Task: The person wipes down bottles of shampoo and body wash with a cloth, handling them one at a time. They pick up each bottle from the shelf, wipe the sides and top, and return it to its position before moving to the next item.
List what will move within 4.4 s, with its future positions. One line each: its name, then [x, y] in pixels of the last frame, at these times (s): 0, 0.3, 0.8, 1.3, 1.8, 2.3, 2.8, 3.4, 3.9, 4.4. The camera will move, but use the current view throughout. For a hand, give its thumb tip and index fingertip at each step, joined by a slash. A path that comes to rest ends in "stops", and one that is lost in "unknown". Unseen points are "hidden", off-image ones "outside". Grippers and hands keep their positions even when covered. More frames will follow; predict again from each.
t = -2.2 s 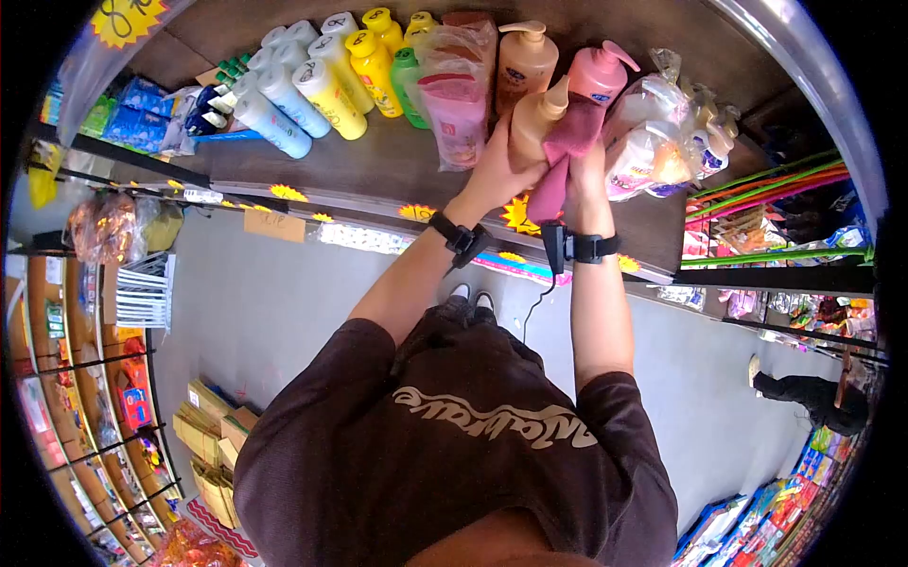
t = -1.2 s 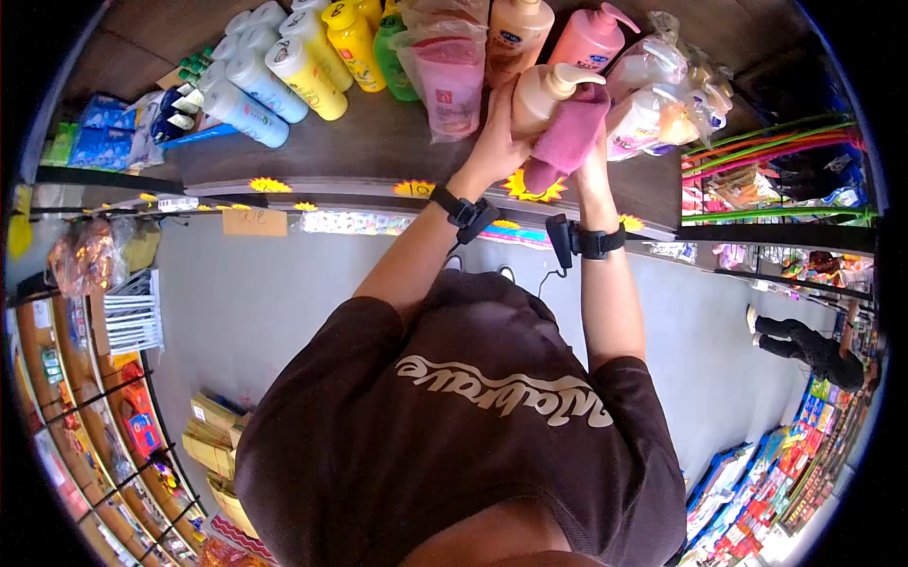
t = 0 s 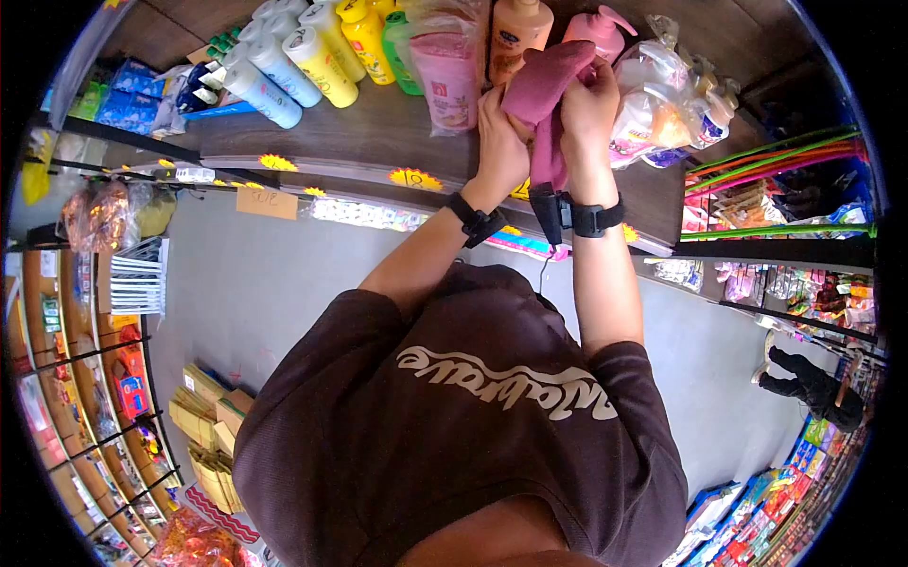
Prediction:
peach pump bottle: [516, 122] [522, 109] [522, 107] [520, 106] [517, 92] [522, 95] [521, 105] [449, 116] [388, 105] [383, 104]
pink cleaning cloth: [545, 94] [564, 93] [567, 96] [566, 99] [544, 122] [544, 132] [557, 140] [585, 119] [577, 106] [603, 115]
left hand: [547, 123]/[504, 81] [548, 126]/[502, 82] [550, 131]/[503, 80] [546, 130]/[502, 80] [536, 137]/[497, 77] [537, 140]/[499, 81] [537, 143]/[496, 87] [467, 138]/[430, 86] [413, 115]/[358, 79] [537, 85]/[520, 43]
right hand: [567, 64]/[571, 50] [588, 67]/[582, 56] [593, 70]/[586, 59] [585, 72]/[579, 62] [566, 97]/[561, 85] [558, 102]/[560, 87] [553, 100]/[558, 82] [610, 102]/[591, 92] [598, 93]/[590, 76] [629, 112]/[624, 86]

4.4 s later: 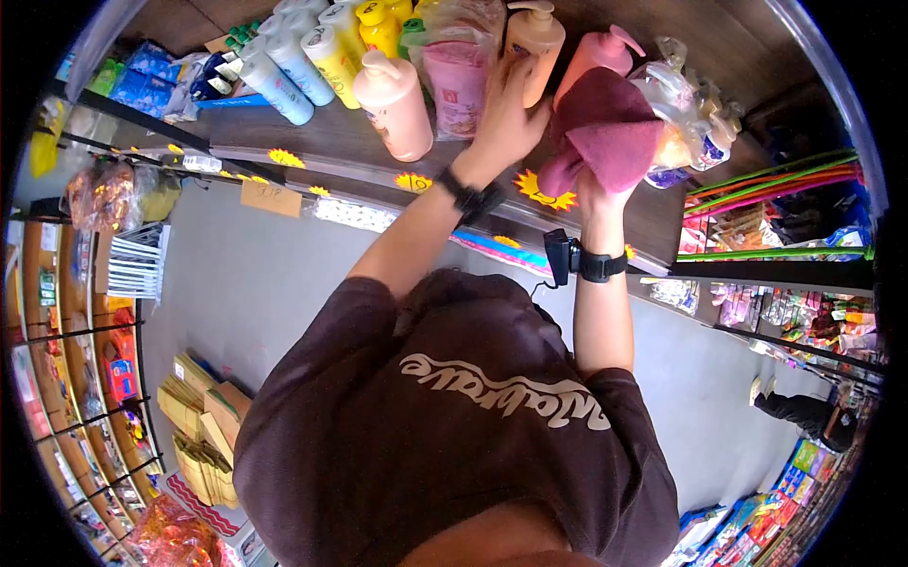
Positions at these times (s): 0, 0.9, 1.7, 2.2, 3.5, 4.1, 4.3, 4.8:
peach pump bottle: [533, 52] [542, 67] [539, 120] [510, 135] [493, 123] stops
pink cleaning cloth: [607, 132] [657, 160] [654, 161] [550, 144] [517, 152] stops
left hand: [545, 100]/[531, 58] [571, 66]/[533, 27] [560, 137]/[523, 83] [519, 154]/[495, 96] [496, 145]/[469, 99] [502, 156]/[484, 96] [506, 146]/[478, 93] [489, 154]/[468, 97]
right hand: [632, 130]/[630, 105] [692, 183]/[683, 146] [639, 154]/[644, 135] [542, 120]/[540, 106] [523, 120]/[530, 103] [528, 107]/[526, 92] [528, 108]/[526, 94] [524, 117]/[527, 97]

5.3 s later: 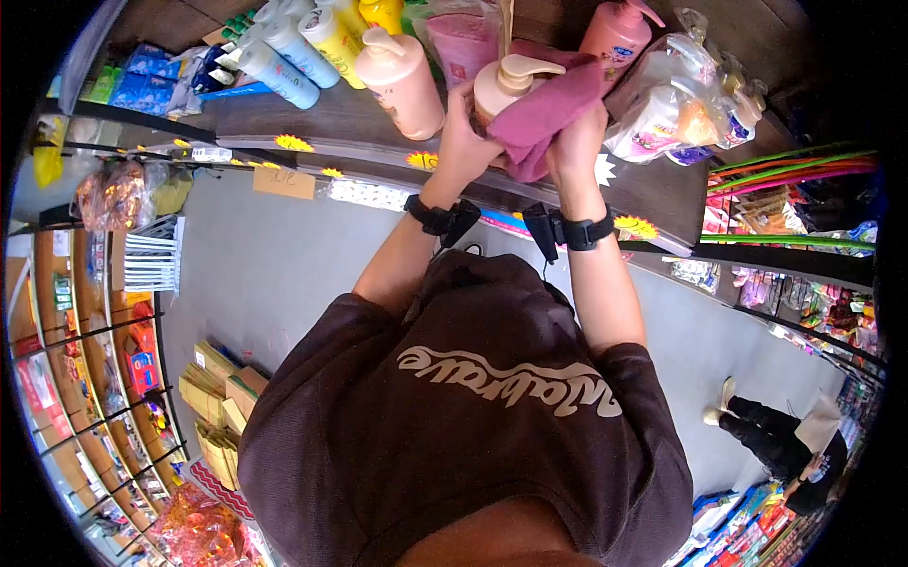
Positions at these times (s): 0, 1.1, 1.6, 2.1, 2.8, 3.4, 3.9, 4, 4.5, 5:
peach pump bottle: [502, 94] [496, 83] [492, 91] [497, 95] [499, 97] [497, 106] [499, 112] [488, 110] [465, 99] [469, 100]
pink cleaning cloth: [546, 115] [521, 113] [529, 117] [529, 120] [529, 125] [541, 115] [626, 138] [642, 151] [686, 194] [693, 203]
left hand: [519, 124]/[481, 78] [517, 117]/[477, 70] [509, 129]/[476, 80] [516, 129]/[480, 75] [514, 126]/[491, 72] [511, 152]/[487, 86] [523, 138]/[476, 81] [513, 130]/[468, 79] [491, 120]/[443, 88] [590, 187]/[599, 159]
right hand: [566, 80]/[555, 69] [537, 75]/[530, 66] [556, 90]/[545, 71] [543, 78]/[533, 65] [547, 77]/[535, 69] [570, 88]/[557, 76] [693, 161]/[664, 114] [703, 184]/[680, 133] [746, 232]/[728, 178] [748, 235]/[733, 186]

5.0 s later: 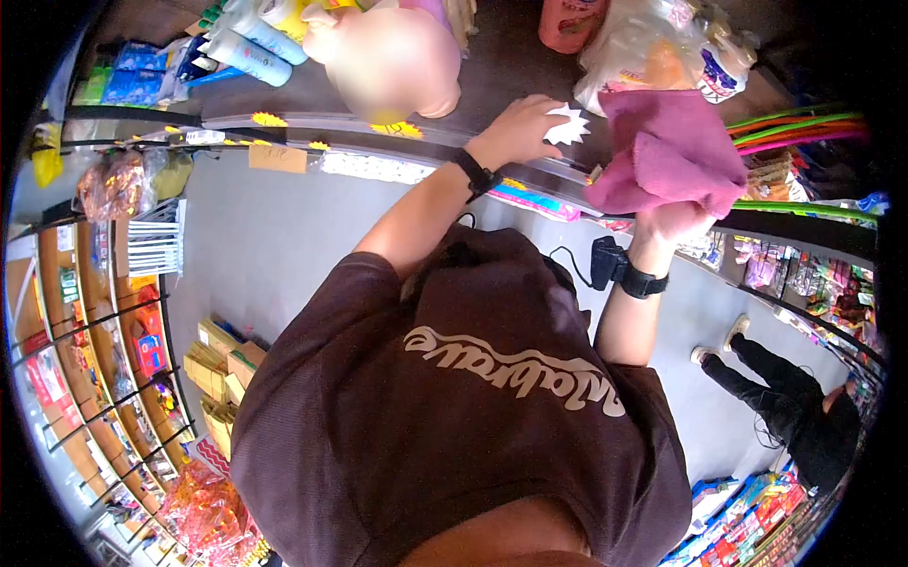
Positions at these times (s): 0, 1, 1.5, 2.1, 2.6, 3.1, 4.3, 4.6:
peach pump bottle: [417, 65] [417, 65] [417, 65] [412, 62] [449, 64] stops
pink cleaning cloth: [670, 155] [614, 122] [517, 105] [541, 137] [524, 132] stops
yellow starburst price tag: [566, 126] [504, 100] [471, 82] [498, 131] [488, 135] stops
left hand: [559, 143]/[568, 114] [495, 102]/[494, 88] [465, 94]/[459, 78] [437, 84]/[384, 54] [464, 89]/[416, 45] stops
right hand: [735, 191]/[718, 137] [664, 125]/[643, 99] [516, 88]/[520, 72] [542, 126]/[540, 116] [530, 126]/[529, 117] [528, 123]/[523, 114] [526, 121]/[523, 110] [524, 128]/[523, 119]

